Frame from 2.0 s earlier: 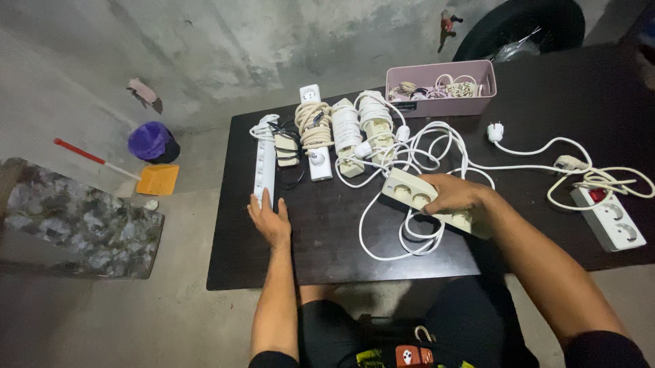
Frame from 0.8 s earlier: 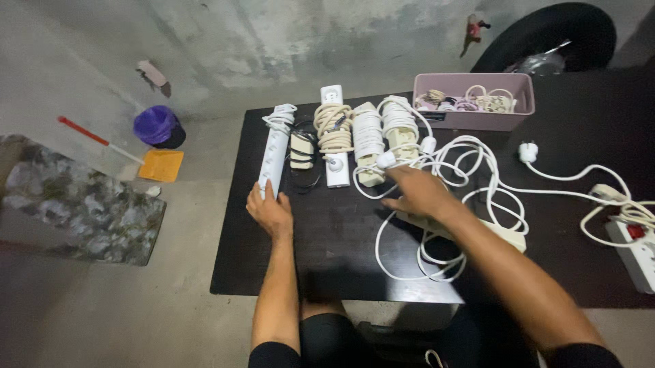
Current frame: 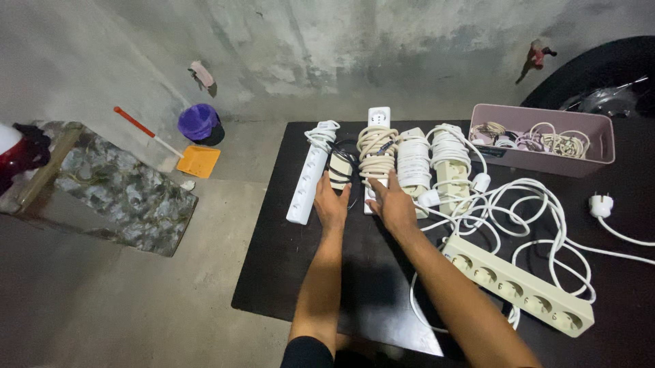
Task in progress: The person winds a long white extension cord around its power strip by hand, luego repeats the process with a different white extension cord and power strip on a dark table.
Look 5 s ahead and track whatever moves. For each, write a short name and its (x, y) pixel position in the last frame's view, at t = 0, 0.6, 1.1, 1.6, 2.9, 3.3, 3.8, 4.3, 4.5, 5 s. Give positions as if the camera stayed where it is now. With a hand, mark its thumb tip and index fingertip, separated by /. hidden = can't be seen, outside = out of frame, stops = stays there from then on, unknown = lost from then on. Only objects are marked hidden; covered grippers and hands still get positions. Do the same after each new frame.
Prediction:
left hand: (348, 185)/(325, 168) (341, 183)/(322, 168) (340, 192)/(317, 176) (309, 193)/(290, 182) (438, 207)/(402, 182) (423, 199)/(398, 177) (419, 208)/(401, 187) (409, 220)/(405, 210) (408, 221)/(403, 211) (388, 231)/(379, 223)
right hand: (368, 202)/(371, 176) (369, 202)/(371, 176) (367, 199)/(369, 174) (369, 200)/(369, 176) (449, 189)/(476, 169) (444, 185)/(469, 164) (451, 185)/(480, 157) (539, 225)/(535, 211) (572, 220)/(572, 213) (577, 249)/(589, 235)

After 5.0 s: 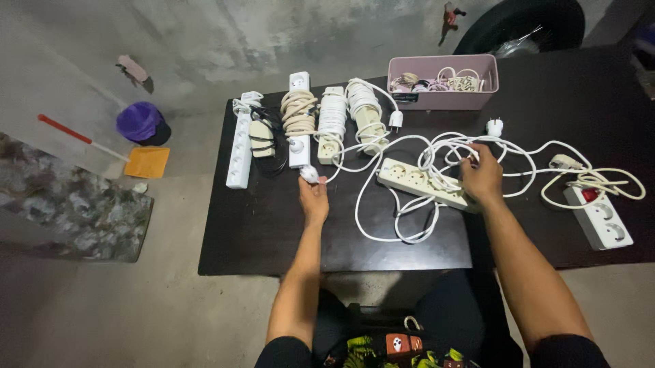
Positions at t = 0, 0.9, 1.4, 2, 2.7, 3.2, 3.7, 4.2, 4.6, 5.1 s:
left hand: (324, 181)/(316, 176) (331, 139)/(312, 132) (321, 139)/(317, 124) (326, 142)/(318, 123) (331, 141)/(336, 125) (322, 140)/(330, 133) (325, 135)/(332, 127) (320, 134)/(326, 127) (321, 138)/(323, 118) (318, 142)/(310, 142)
right hand: (463, 160)/(470, 147) (464, 157)/(465, 153) (461, 156)/(462, 153) (460, 158)/(462, 155) (458, 157)/(461, 155) (459, 156)/(461, 154) (442, 151)/(455, 127) (341, 135)/(336, 119) (332, 140)/(332, 128) (331, 140)/(326, 123)

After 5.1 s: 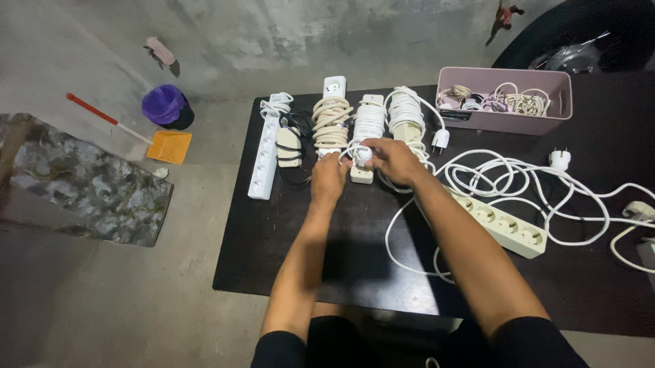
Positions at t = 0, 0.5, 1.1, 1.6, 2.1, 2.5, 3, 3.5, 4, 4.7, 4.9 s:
five-socket cream power strip with long white cord: (486, 218) (486, 218) (486, 218) (486, 218) (486, 218) (486, 218) (486, 218) (497, 230) (498, 246) stops
left hand: (352, 162)/(343, 160) (347, 162)/(344, 162) (348, 166)/(348, 161) (348, 171)/(349, 164) (352, 172)/(350, 166) (350, 173)/(351, 161) (360, 183)/(343, 169) (444, 233)/(424, 191) (444, 241)/(425, 209) (434, 238)/(425, 226) (442, 245)/(433, 221)
right hand: (367, 162)/(364, 142) (366, 171)/(360, 153) (366, 170)/(357, 160) (359, 173)/(357, 161) (367, 170)/(365, 164) (375, 167)/(371, 164) (479, 171)/(482, 160) (480, 240)/(493, 202) (478, 260)/(489, 222) (479, 263)/(491, 222) (476, 268)/(489, 230)

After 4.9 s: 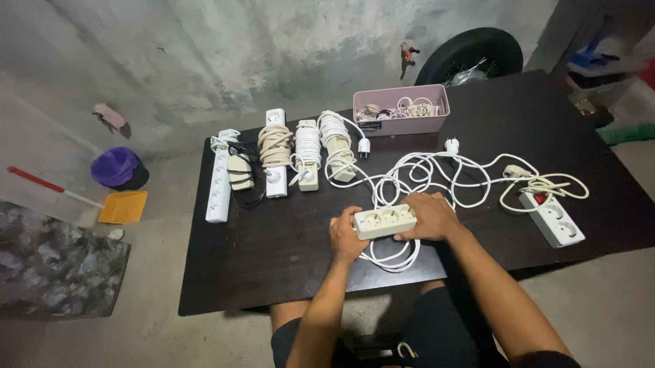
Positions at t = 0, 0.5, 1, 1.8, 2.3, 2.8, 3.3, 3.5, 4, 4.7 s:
five-socket cream power strip with long white cord: (401, 218) (405, 215) (404, 213) (403, 215) (406, 215) (409, 215) (402, 216) (403, 213) (402, 214) (399, 181)
left hand: (371, 229)/(359, 211) (370, 228)/(357, 220) (369, 226)/(358, 212) (384, 233)/(363, 204) (384, 234)/(363, 207) (385, 234)/(365, 207) (384, 236)/(363, 209) (384, 234)/(362, 208) (386, 235)/(361, 207) (346, 191)/(343, 175)
right hand: (399, 241)/(404, 210) (360, 197)/(360, 182) (378, 203)/(375, 192) (412, 216)/(412, 208) (476, 192)/(479, 174) (481, 169)/(519, 141) (434, 187)/(430, 175) (455, 179)/(463, 156) (405, 231)/(390, 200) (388, 200)/(402, 162)

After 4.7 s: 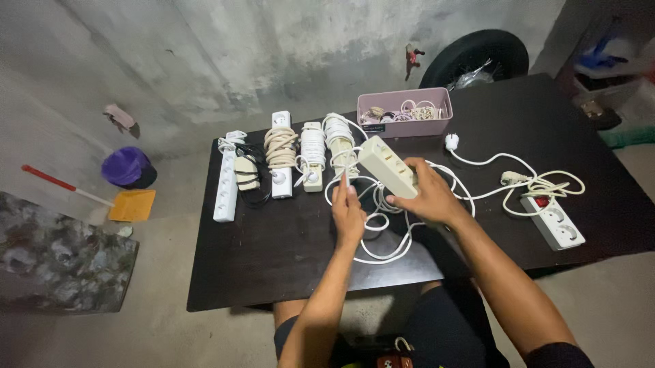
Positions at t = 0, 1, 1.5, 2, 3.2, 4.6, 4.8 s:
five-socket cream power strip with long white cord: (399, 179) (396, 195) (399, 197) (409, 205) (412, 205) (416, 213) (411, 217)
left hand: (348, 189)/(346, 174) (363, 198)/(367, 181) (371, 200)/(368, 182) (370, 205)/(365, 180) (366, 206)/(361, 179) (370, 201)/(370, 190) (365, 193)/(366, 186)
right hand: (389, 198)/(404, 161) (384, 194)/(373, 169) (386, 195)/(376, 178) (396, 202)/(376, 179) (396, 203)/(380, 182) (395, 221)/(379, 206) (396, 227)/(377, 214)

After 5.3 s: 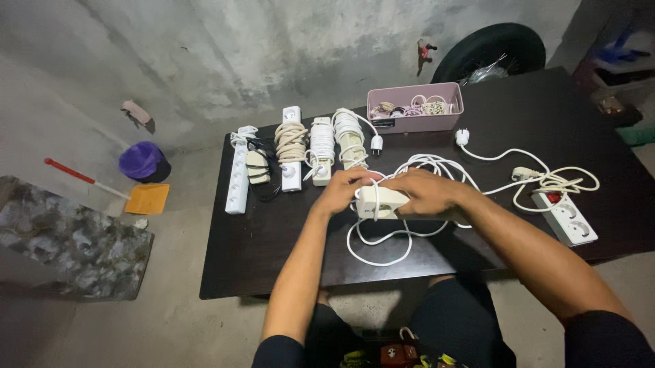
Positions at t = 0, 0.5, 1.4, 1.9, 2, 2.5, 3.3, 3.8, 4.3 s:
five-socket cream power strip with long white cord: (411, 204) (412, 192) (423, 179) (427, 174) (429, 173) (427, 192) (421, 196) (407, 192) (415, 180)
left hand: (373, 184)/(381, 180) (370, 190)/(379, 182) (370, 185)/(368, 199) (372, 192)/(375, 200) (377, 195)/(375, 196) (378, 183)/(375, 179) (373, 171)/(376, 172) (376, 189)/(379, 182) (381, 195)/(378, 200)
right hand: (402, 215)/(377, 195) (402, 196)/(380, 174) (395, 182)/(382, 154) (401, 175)/(389, 148) (402, 174)/(390, 148) (406, 199)/(384, 175) (400, 212)/(383, 181) (392, 212)/(382, 178) (390, 194)/(381, 149)

